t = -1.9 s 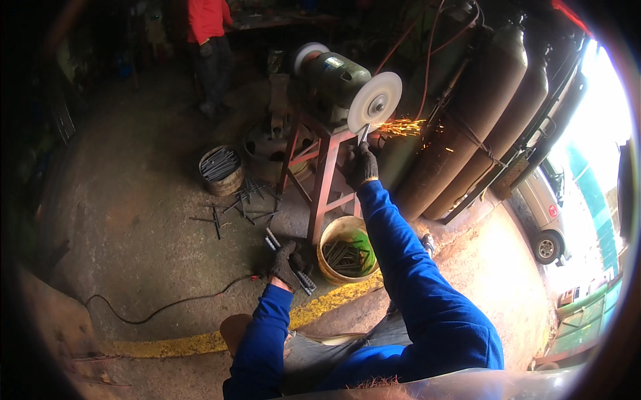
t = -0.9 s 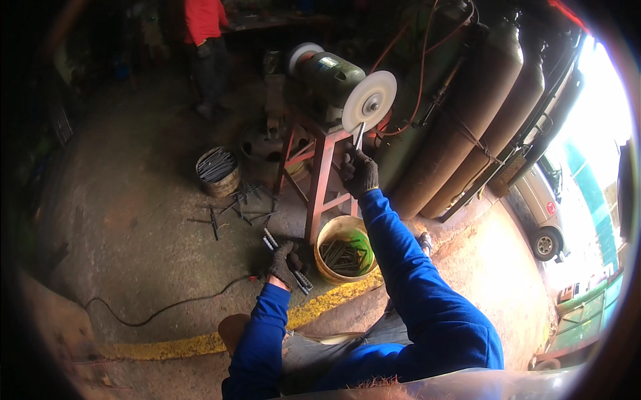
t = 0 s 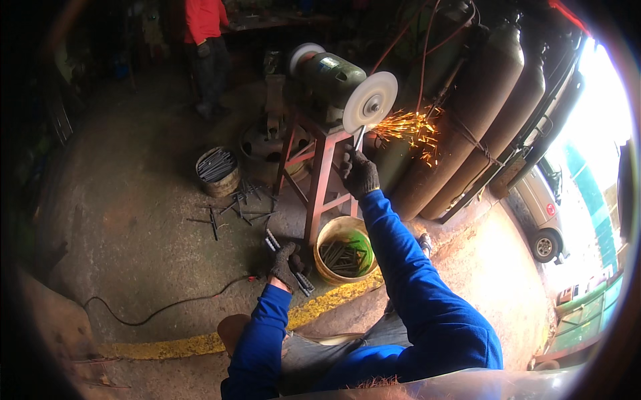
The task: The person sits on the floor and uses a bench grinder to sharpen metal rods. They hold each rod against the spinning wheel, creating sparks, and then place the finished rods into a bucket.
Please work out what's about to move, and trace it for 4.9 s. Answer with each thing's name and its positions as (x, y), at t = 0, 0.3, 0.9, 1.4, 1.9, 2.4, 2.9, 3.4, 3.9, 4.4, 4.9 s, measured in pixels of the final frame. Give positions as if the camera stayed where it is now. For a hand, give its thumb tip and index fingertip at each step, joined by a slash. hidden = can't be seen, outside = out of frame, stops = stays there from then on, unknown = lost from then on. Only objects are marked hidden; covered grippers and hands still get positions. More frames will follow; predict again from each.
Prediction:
short metal rod: (359, 141) (357, 139) (358, 140) (337, 195) (358, 182) (355, 165) (373, 147) (360, 137) (367, 135) (366, 138) (356, 141)
right hand: (354, 152)/(348, 148) (352, 151)/(345, 146) (349, 151)/(346, 155) (353, 212)/(349, 203) (355, 199)/(350, 193) (352, 176)/(349, 174) (365, 154)/(365, 154) (345, 154)/(345, 152) (352, 161)/(352, 159) (353, 160)/(353, 158) (341, 162)/(340, 155)

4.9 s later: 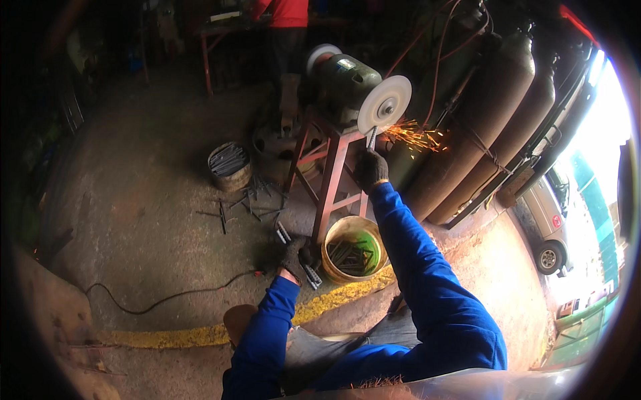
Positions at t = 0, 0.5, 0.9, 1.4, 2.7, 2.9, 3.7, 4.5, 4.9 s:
short metal rod: (372, 141) (360, 250) (365, 249) (398, 228) (373, 138) stops
bundle of metal rods: (297, 255) (293, 262) (303, 279) (325, 267) (322, 255) stops
left hand: (301, 238)/(303, 243) (286, 248)/(291, 252) (303, 259)/(306, 267) (329, 250)/(325, 263) (332, 237)/(330, 246) stops
right hand: (356, 161)/(356, 154) (344, 272)/(345, 270) (365, 258)/(357, 265) (390, 246)/(381, 248) (358, 158)/(357, 155) (360, 157)/(356, 158) (371, 151)/(370, 150) (364, 148)/(362, 152) (367, 161)/(366, 155)

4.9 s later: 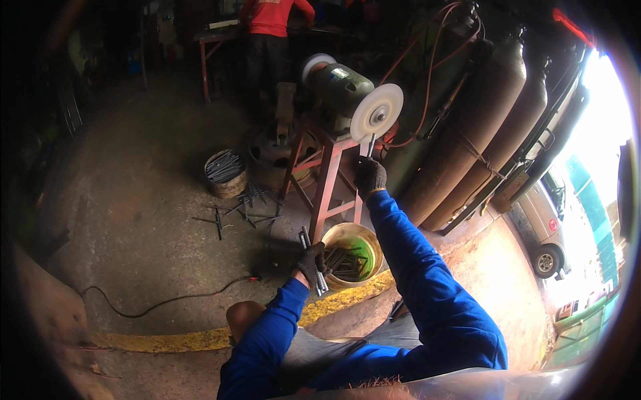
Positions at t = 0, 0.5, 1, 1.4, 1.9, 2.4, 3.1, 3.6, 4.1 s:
short metal rod: (371, 148) (367, 148) (365, 149) (374, 146) (368, 151) (459, 266) (422, 375) (421, 370) (427, 357)
bundle of metal rods: (312, 260) (313, 261) (311, 263) (318, 258) (310, 262) (284, 258) (300, 277) (303, 270) (295, 260)
left hand: (322, 243)/(319, 253) (322, 243)/(319, 254) (322, 244)/(319, 255) (328, 241)/(324, 253) (314, 244)/(314, 253) (277, 237)/(282, 246) (288, 256)/(295, 268) (291, 250)/(298, 255) (278, 247)/(289, 239)
right hand: (360, 169)/(359, 163) (355, 175)/(353, 166) (356, 173)/(353, 166) (364, 162)/(363, 156) (356, 173)/(355, 169) (448, 276)/(448, 278) (420, 381)/(421, 383) (419, 372)/(419, 378) (425, 361)/(426, 362)

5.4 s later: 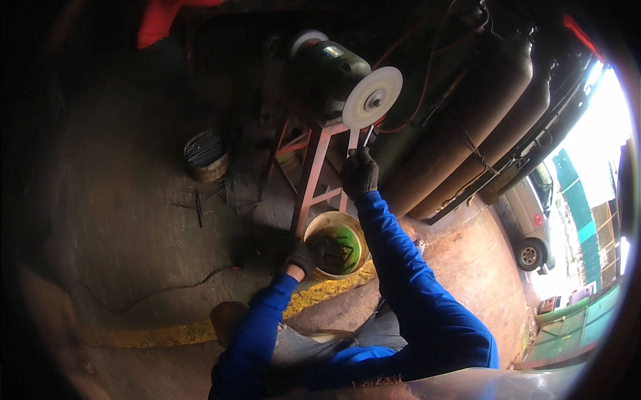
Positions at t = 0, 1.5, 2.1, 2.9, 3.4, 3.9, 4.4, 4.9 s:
short metal rod: (367, 139) (354, 134) stops
bundle of metal rods: (311, 256) (315, 270) (311, 267) (314, 270) (309, 269) (311, 269) (314, 268) (305, 270)
left hand: (326, 246)/(317, 243) (314, 276)/(314, 270) (310, 278)/(309, 266) (312, 282)/(311, 272) (308, 282)/(305, 272) (309, 281)/(307, 271) (314, 280)/(310, 270) (308, 282)/(305, 273)
right hand: (355, 156)/(354, 156) (341, 158)/(342, 156) (351, 150)/(348, 142) (344, 157)/(342, 152) (336, 160)/(333, 155) (344, 148)/(345, 150) (343, 156)/(349, 153) (347, 153)/(345, 152)

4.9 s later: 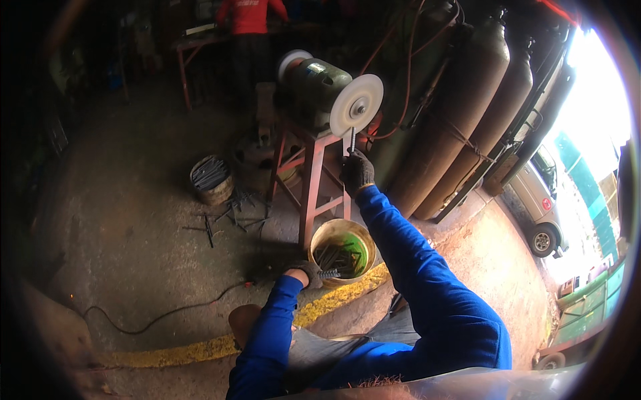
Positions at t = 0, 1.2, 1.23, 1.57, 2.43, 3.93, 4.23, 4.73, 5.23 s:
short metal rod: (353, 142) (355, 141) (354, 141) (356, 144) (349, 141) (359, 152) (364, 151) (353, 142) (351, 140)
right hand: (346, 159)/(343, 158) (350, 160)/(348, 151) (350, 159)/(348, 151) (355, 162)/(351, 154) (350, 158)/(344, 152) (353, 172)/(357, 165) (361, 170)/(362, 163) (347, 163)/(343, 155) (343, 162)/(337, 153)

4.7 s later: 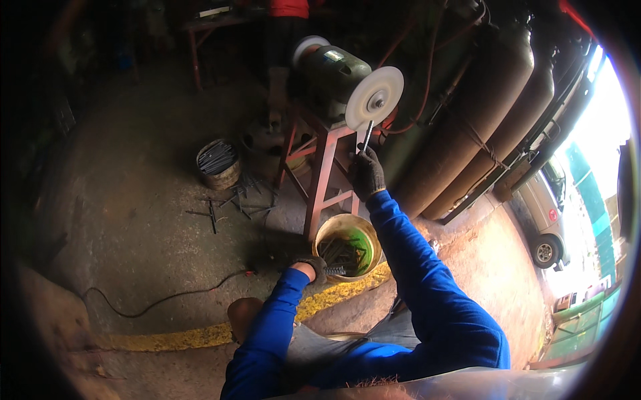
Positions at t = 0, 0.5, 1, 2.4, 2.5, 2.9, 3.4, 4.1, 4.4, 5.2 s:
short metal rod: (367, 137) (365, 135) (365, 134) (382, 127) (379, 127) (376, 130) (375, 129) (373, 131) (374, 131) (369, 227)
bundle of metal rods: (322, 269) (325, 268) (325, 268) (326, 268) (327, 268) (326, 268) (328, 267) (328, 268) (328, 268) (299, 276)
right hand: (360, 158)/(355, 150) (355, 156)/(349, 147) (352, 158)/(351, 150) (392, 140)/(392, 140) (392, 139)/(392, 137) (387, 145)/(389, 142) (385, 144)/(389, 143) (386, 142)/(386, 141) (386, 143)/(388, 141) (366, 249)/(363, 250)

